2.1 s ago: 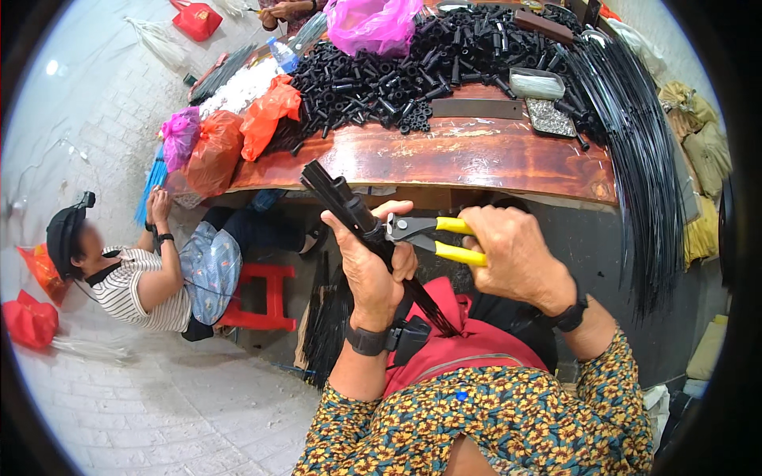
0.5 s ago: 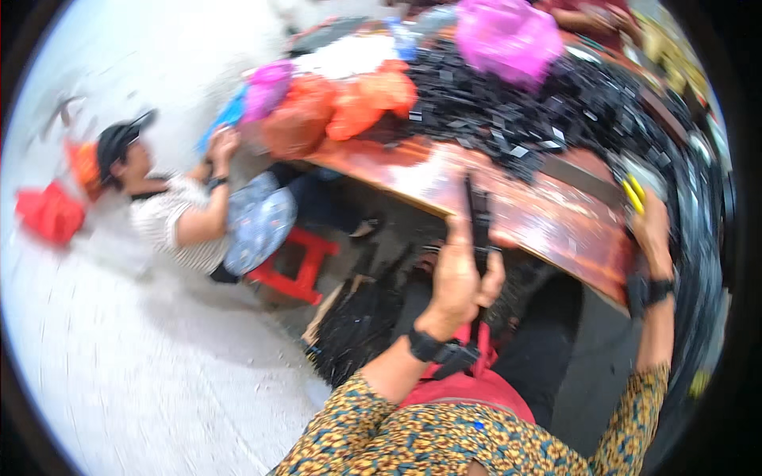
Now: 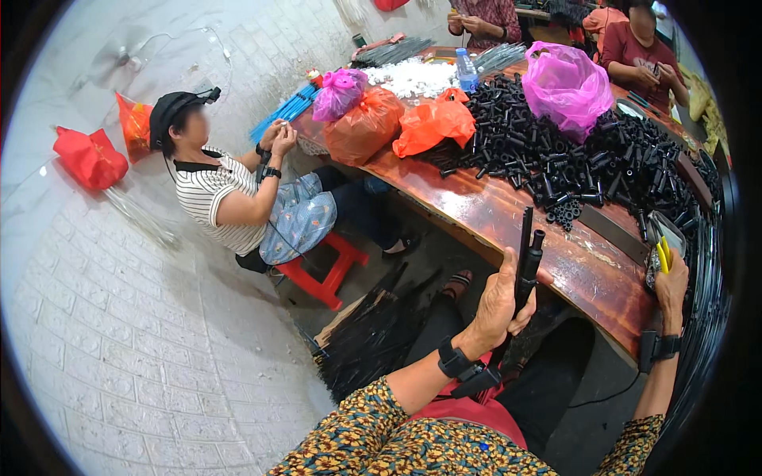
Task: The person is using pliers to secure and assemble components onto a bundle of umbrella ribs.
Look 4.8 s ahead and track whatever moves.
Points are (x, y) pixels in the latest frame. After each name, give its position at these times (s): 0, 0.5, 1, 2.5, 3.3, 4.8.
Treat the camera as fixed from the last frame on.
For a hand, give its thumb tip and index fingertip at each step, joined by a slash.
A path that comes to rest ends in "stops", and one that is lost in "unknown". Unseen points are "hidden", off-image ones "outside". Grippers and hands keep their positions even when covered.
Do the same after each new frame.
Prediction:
yellow-handled pliers: (662, 248) (668, 243) (661, 227) (573, 267) (559, 263) (555, 257)
bundle of black umbrella ribs: (515, 297) (518, 300) (505, 300) (504, 307) (508, 312) (501, 313)
right hand: (668, 270)/(668, 253) (668, 270)/(669, 256) (639, 270)/(642, 248) (532, 292)/(544, 275) (538, 300)/(544, 289) (538, 319)/(549, 295)

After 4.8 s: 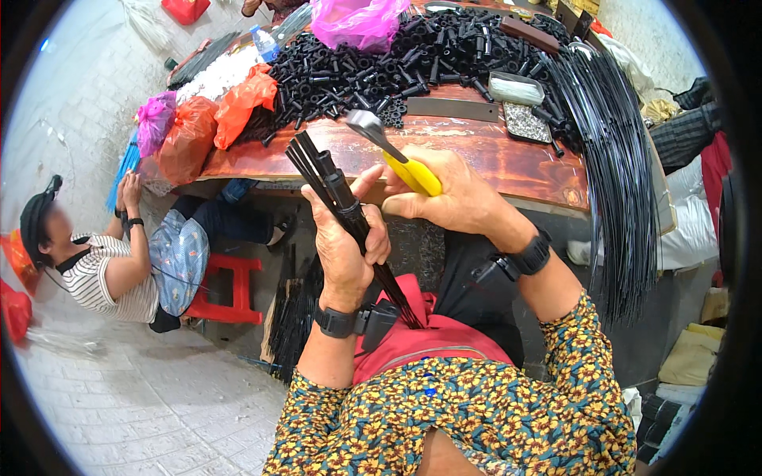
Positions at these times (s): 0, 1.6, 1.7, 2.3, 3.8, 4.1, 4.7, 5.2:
yellow-handled pliers: (396, 156) (411, 205) (411, 205) (415, 199) (494, 151) stops
bundle of black umbrella ribs: (357, 228) (356, 230) (356, 230) (355, 232) (162, 255) (250, 254) (402, 258) (394, 231)
left hand: (300, 191)/(379, 172) (300, 189)/(383, 186) (300, 189)/(382, 185) (299, 189)/(382, 184) (87, 196)/(105, 168) (102, 252)/(109, 219) (378, 276)/(404, 302) (361, 176)/(369, 141)
right hand: (394, 212)/(393, 186) (451, 211)/(445, 185) (452, 213)/(445, 188) (456, 200)/(460, 189) (417, 335)/(427, 329) (383, 313)/(370, 297) (400, 269)/(396, 260) (403, 302)/(406, 297)

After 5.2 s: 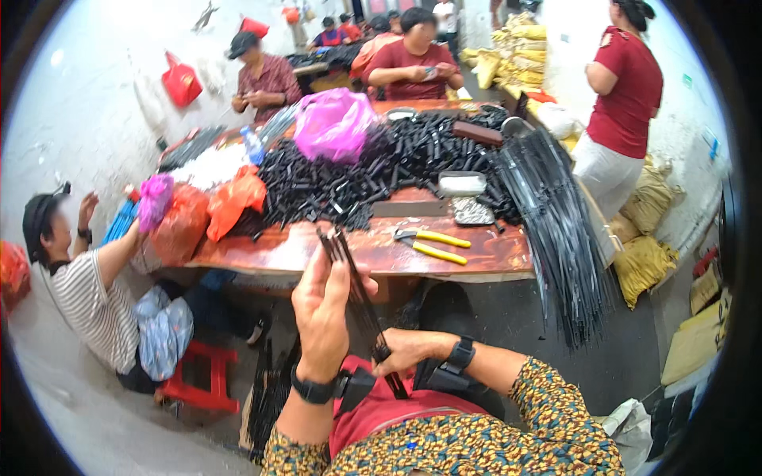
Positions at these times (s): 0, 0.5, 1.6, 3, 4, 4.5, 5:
bundle of black umbrella ribs: (366, 312) (358, 300) (367, 303) (373, 300) (354, 308) stops
left hand: (340, 266)/(344, 242) (343, 253)/(350, 235) (318, 217)/(323, 216) (322, 218)/(333, 222) (331, 251)/(330, 230) (306, 236)/(330, 234) (311, 218)/(321, 233)
right hand: (379, 375)/(381, 371) (345, 237)/(338, 237) (333, 249)/(333, 227) (343, 234)/(338, 230) (338, 247)/(338, 244) (333, 252)/(338, 256) (324, 258)/(338, 261)

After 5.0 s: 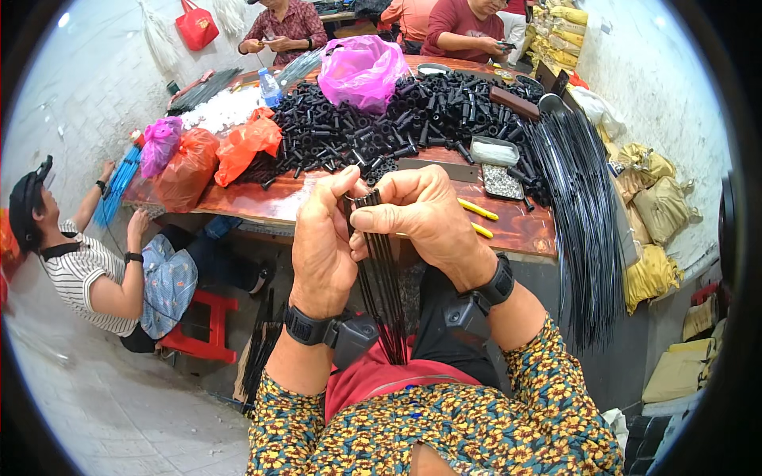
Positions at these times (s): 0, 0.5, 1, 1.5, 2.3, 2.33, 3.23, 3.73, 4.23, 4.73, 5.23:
bundle of black umbrella ribs: (382, 278) (380, 275) (379, 270) (385, 267) (379, 274) (379, 279) (383, 267) (385, 265) (386, 265) (385, 266) (391, 257)
left hand: (343, 168)/(354, 185) (342, 165)/(349, 180) (344, 158)/(351, 167) (341, 180)/(352, 174) (365, 179)/(373, 194) (369, 177)/(376, 195) (355, 198)/(363, 186) (340, 192)/(352, 178) (362, 199)/(362, 185) (342, 186)/(360, 193) (350, 172)/(363, 177)
right hand: (357, 218)/(374, 223) (350, 215)/(368, 221) (352, 212)/(390, 216) (365, 204)/(365, 206) (370, 216)/(377, 224) (374, 217)/(380, 224) (363, 205)/(373, 214) (369, 211)/(372, 218) (375, 207)/(376, 213) (379, 206)/(369, 210) (369, 190)/(368, 207)

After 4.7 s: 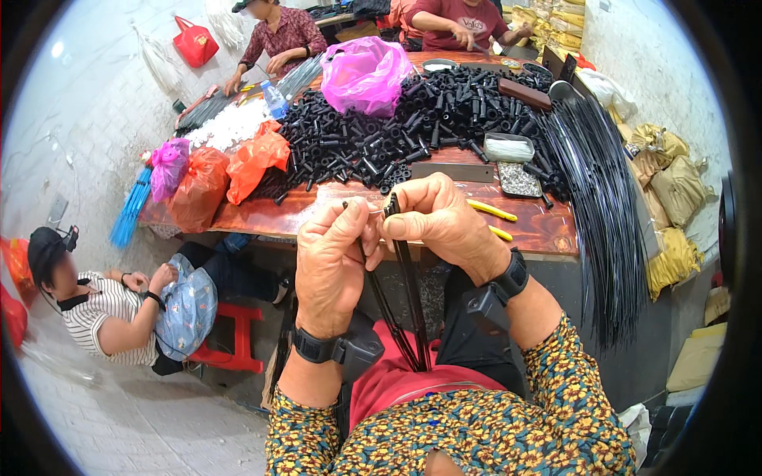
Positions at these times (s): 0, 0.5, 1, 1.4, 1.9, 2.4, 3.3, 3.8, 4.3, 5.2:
bundle of black umbrella ribs: (399, 286) (406, 274) (397, 252) (393, 241) (412, 221) (427, 222) (430, 243) (421, 273) (420, 277) (412, 272)
left hand: (350, 205)/(369, 211) (357, 188)/(372, 192) (376, 176)/(383, 176) (360, 195)/(366, 190) (353, 189)/(353, 188) (386, 199)/(378, 194) (361, 149)/(360, 147) (372, 158)/(386, 156) (361, 171)/(379, 161) (368, 149)/(369, 156)
right hand: (389, 225)/(379, 228) (378, 207)/(379, 223) (385, 190)/(387, 202) (386, 183)/(383, 187) (417, 171)/(413, 178) (434, 171)/(429, 177) (419, 180)/(419, 193) (398, 203)/(403, 217) (387, 211)/(397, 227) (384, 198)/(392, 210)

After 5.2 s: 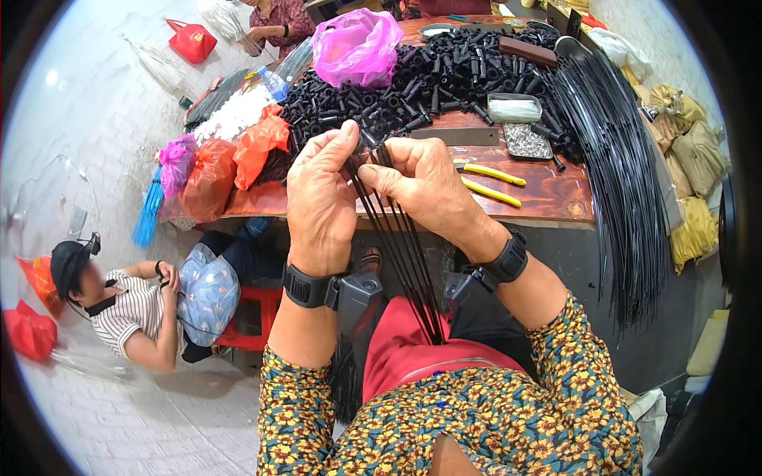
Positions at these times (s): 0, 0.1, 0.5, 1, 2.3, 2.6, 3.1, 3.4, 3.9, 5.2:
bundle of black umbrella ribs: (401, 248) (400, 248) (397, 245) (396, 252) (396, 263) (400, 263) (393, 275) (395, 265) (397, 263) (371, 251)
small black plastic ring cap: (358, 145) (356, 145) (351, 146) (349, 153) (344, 172) (341, 173) (332, 193) (337, 172) (361, 161) (323, 193)
left hand: (342, 124)/(344, 131) (339, 123)/(342, 128) (335, 135)/(345, 137) (342, 161)/(349, 141) (333, 175)/(350, 154) (325, 180)/(345, 158) (312, 204)/(345, 175) (328, 180)/(345, 161) (349, 176)/(353, 168) (350, 225)/(346, 199)
right hand: (366, 172)/(377, 184) (361, 173)/(374, 183) (354, 175)/(359, 180) (362, 171)/(368, 188) (359, 183)/(368, 200) (353, 192)/(370, 206) (343, 216)/(372, 222) (344, 204)/(361, 210) (369, 176)/(380, 196) (373, 282)/(369, 281)

